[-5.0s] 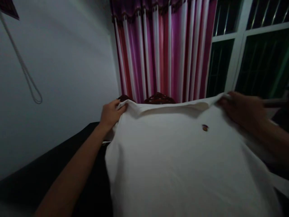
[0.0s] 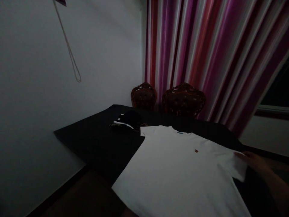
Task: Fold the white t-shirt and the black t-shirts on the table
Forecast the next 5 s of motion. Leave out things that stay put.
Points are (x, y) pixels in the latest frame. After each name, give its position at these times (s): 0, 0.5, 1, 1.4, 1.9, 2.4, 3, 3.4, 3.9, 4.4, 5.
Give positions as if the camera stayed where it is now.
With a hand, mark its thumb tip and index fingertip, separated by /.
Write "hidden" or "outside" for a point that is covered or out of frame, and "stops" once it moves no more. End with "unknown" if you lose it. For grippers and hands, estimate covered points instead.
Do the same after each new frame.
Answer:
white t-shirt with small chest logo: hidden (160, 158) (155, 162) (156, 161) (155, 153) (154, 152) (156, 156) (156, 156) (155, 153) (155, 163) (151, 171)

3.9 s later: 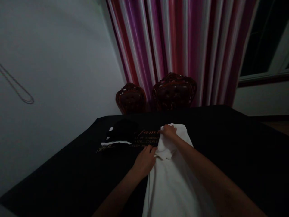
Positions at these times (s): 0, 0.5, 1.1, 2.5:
white t-shirt with small chest logo: (174, 175) (179, 190) outside outside
left hand: (153, 159)/(158, 151) (148, 172)/(150, 166) outside outside

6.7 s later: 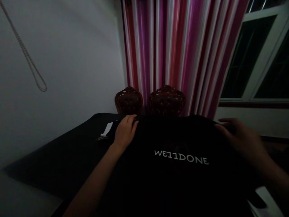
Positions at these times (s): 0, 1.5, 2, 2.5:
black t-shirt with WE11DONE print: (178, 166) (175, 174) (163, 174) (149, 174)
left hand: (137, 124)/(137, 119) (185, 195)/(192, 198) unknown

